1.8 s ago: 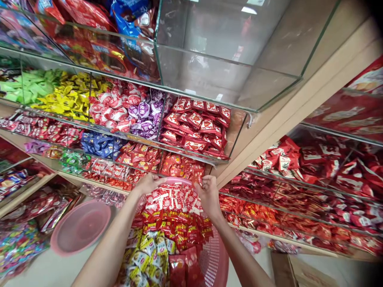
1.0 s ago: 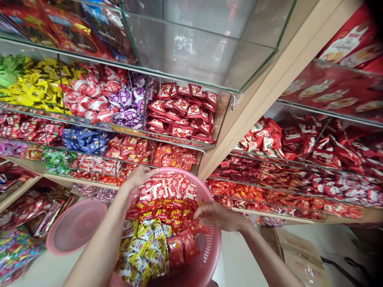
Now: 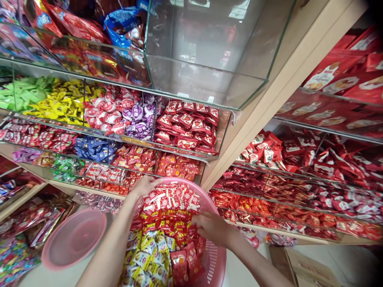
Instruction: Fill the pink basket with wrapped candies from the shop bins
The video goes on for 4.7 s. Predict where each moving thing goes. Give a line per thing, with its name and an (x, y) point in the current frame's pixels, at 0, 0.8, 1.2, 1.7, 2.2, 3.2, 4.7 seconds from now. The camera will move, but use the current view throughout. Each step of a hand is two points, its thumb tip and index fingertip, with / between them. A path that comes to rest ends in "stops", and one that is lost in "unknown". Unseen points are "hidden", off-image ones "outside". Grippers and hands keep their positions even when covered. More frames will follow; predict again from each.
pink plastic basket: (169, 242) (169, 239) (168, 244) (168, 244) (168, 243) (168, 243) (171, 229)
red candy packet: hidden hidden (190, 170) (187, 249) (185, 263) (184, 263) hidden
right hand: (201, 228)/(193, 229) (193, 173)/(189, 169) (193, 175)/(188, 174) (188, 244)/(188, 244) (210, 236)/(205, 241) (206, 255)/(208, 258) (187, 157)/(187, 161)

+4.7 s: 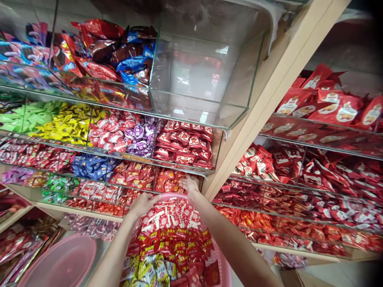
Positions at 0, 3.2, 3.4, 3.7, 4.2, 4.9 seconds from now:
pink plastic basket: (172, 252) (176, 244) (173, 253) (167, 268) (158, 271) (159, 262)
red candy packet: hidden (212, 220) (209, 223) (206, 233) (188, 255) hidden
right hand: (186, 172)/(186, 176) (222, 220)/(217, 230) (219, 224)/(216, 233) (211, 233)/(210, 242) (193, 254)/(197, 266) (175, 256)/(186, 267)

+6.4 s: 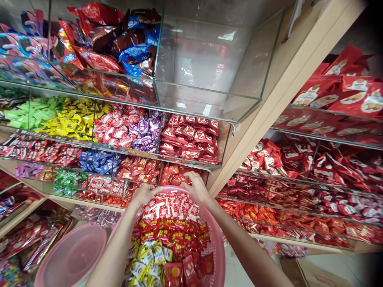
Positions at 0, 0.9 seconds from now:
right hand: (183, 184)/(183, 179) (189, 200)/(193, 206)

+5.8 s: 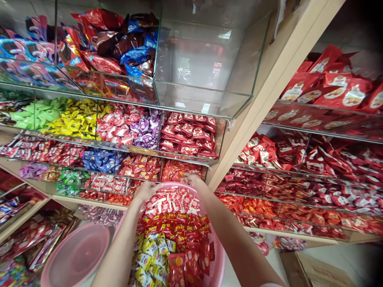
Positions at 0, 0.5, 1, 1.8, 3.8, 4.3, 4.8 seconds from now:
pink plastic basket: (169, 242) (169, 244) (169, 249) (170, 250) hidden (168, 246) (168, 248)
red candy packet: (185, 180) (186, 180) (187, 196) (191, 274) hidden hidden hidden
right hand: (183, 172)/(182, 175) (183, 172)/(182, 175) (188, 201)/(192, 207) (197, 270)/(197, 265) unknown

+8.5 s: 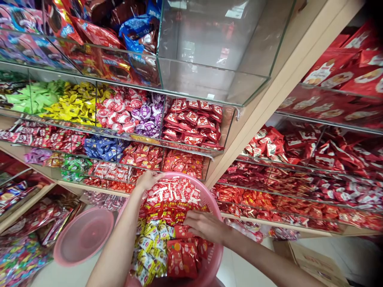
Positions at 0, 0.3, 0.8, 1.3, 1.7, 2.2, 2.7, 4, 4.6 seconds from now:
red candy packet: hidden hidden hidden hidden (193, 178) (189, 210) (189, 220) hidden hidden
right hand: (190, 230)/(186, 228) (185, 228)/(183, 223) (189, 170)/(194, 164) (192, 170)/(195, 158) (192, 182)/(189, 177) (187, 217)/(184, 205) (185, 224)/(188, 222) (189, 197)/(186, 195) (191, 167)/(190, 169)

